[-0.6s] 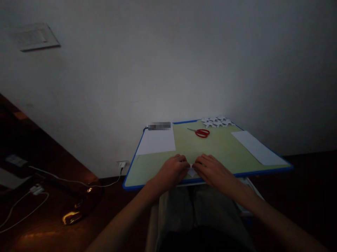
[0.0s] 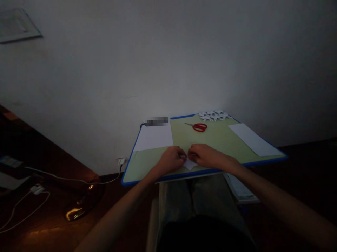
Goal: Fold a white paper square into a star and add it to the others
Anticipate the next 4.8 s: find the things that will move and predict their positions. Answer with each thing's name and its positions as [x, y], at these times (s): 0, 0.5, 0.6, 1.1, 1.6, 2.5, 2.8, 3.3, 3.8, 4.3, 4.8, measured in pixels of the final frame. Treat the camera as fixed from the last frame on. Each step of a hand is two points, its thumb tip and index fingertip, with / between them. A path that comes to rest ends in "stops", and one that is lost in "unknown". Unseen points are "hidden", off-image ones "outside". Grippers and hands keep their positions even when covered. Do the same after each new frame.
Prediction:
white folded paper origami piece: [189, 164] [189, 163] [189, 164] [188, 165] [188, 166] [190, 167] [190, 167] [190, 167] [189, 157] [195, 158] [196, 159]
left hand: [183, 159]/[186, 160] [184, 158]/[185, 159] [184, 157]/[185, 159] [184, 161]/[184, 159] [182, 163]/[181, 164] [184, 166]/[181, 165] [185, 165]/[182, 164] [191, 164]/[184, 163] [192, 161]/[187, 159] [193, 162]/[193, 161] [197, 167]/[194, 154]
right hand: [192, 157]/[191, 159] [193, 157]/[190, 158] [192, 158]/[190, 157] [189, 163]/[189, 160] [191, 162]/[190, 165] [192, 163]/[190, 162] [193, 164]/[189, 162] [192, 165]/[191, 163] [192, 160]/[189, 157] [198, 160]/[194, 154] [206, 159]/[197, 155]

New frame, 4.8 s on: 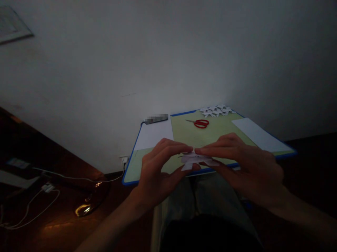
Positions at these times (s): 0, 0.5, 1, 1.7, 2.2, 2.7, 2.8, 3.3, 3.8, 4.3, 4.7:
white folded paper origami piece: [195, 159] [198, 163] [200, 170] [217, 186] [219, 187] [211, 185] [216, 185] [216, 178] [216, 178] [216, 178] [215, 175]
left hand: [197, 167]/[193, 154] [197, 170]/[203, 164] [197, 173]/[208, 173] [219, 196]/[211, 188] [226, 200]/[210, 195] [214, 197]/[217, 181] [211, 195]/[217, 183] [214, 188]/[216, 179] [207, 187]/[210, 180] [216, 192]/[222, 169] [209, 179]/[217, 176]
right hand: [207, 159]/[196, 155] [205, 164]/[194, 159] [213, 170]/[200, 172] [218, 180]/[217, 176] [222, 178]/[220, 177] [224, 177]/[214, 177] [223, 179]/[215, 170] [230, 174]/[227, 179] [231, 174]/[225, 177] [235, 179]/[225, 181] [227, 178]/[221, 179]

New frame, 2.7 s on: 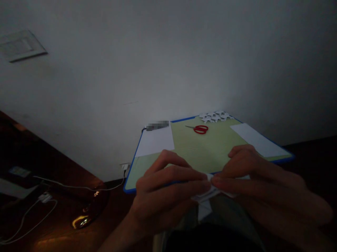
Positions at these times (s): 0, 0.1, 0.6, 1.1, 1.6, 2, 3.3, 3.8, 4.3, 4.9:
white folded paper origami piece: [209, 193] [213, 192] [214, 185] [213, 186] [213, 186] [213, 183] [215, 194] [212, 195] [211, 196] [208, 187]
left hand: [211, 203]/[214, 188] [208, 202]/[213, 190] [212, 195]/[213, 187] [205, 194]/[207, 187] [214, 199]/[218, 177] [207, 186]/[214, 184] unknown
right hand: [221, 185]/[211, 184] [221, 186]/[213, 178] [227, 181]/[224, 187] [227, 182]/[222, 184] [231, 187]/[222, 188] [224, 185]/[218, 186] [229, 189]/[219, 195] [229, 190]/[221, 201] unknown

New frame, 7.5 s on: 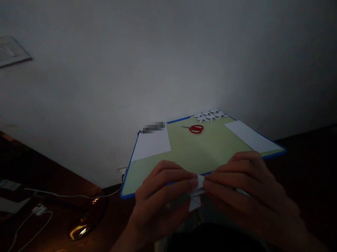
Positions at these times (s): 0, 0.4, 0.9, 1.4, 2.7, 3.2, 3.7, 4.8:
white folded paper origami piece: [199, 189] [198, 188] [188, 160] [187, 161] stops
left hand: [198, 200]/[203, 187] [190, 195]/[200, 191] [184, 166]/[188, 164] [185, 168]/[186, 168] [183, 181]/[180, 159] [182, 167]/[183, 157] [167, 163]/[170, 160] [173, 164]/[176, 158]
right hand: [211, 188]/[202, 190] [210, 190]/[203, 187] [193, 161]/[189, 162] [192, 169]/[188, 165] [193, 178]/[191, 158] [193, 165]/[189, 159] [190, 172]/[185, 162] [186, 168]/[187, 155]

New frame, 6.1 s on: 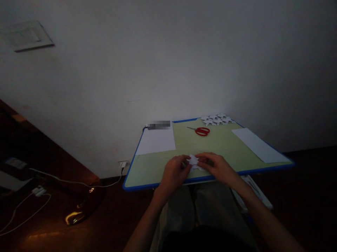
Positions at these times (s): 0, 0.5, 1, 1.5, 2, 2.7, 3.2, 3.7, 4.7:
left hand: [190, 166]/[191, 160] [188, 165]/[189, 159] [176, 161]/[177, 159] [175, 160]/[177, 159] [175, 161]/[177, 160] stops
right hand: [199, 163]/[194, 158] [201, 160]/[196, 156] [199, 177]/[195, 165] [204, 181]/[201, 167] [200, 183]/[199, 166] [196, 183]/[200, 162] [200, 185]/[200, 167] [195, 180]/[197, 172] [197, 191]/[199, 176]

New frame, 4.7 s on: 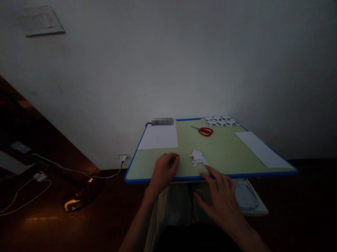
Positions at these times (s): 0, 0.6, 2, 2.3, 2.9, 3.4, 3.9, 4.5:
white folded paper origami piece: [198, 157] [198, 158] [197, 148] [197, 148] [205, 143] [205, 142] [205, 143] [208, 128]
right hand: [197, 189]/[200, 175] [191, 183]/[196, 169] [183, 174]/[189, 157] [182, 166]/[189, 151] [182, 164]/[189, 152] [189, 157]/[199, 146] [188, 158]/[198, 146] [194, 153]/[200, 144]

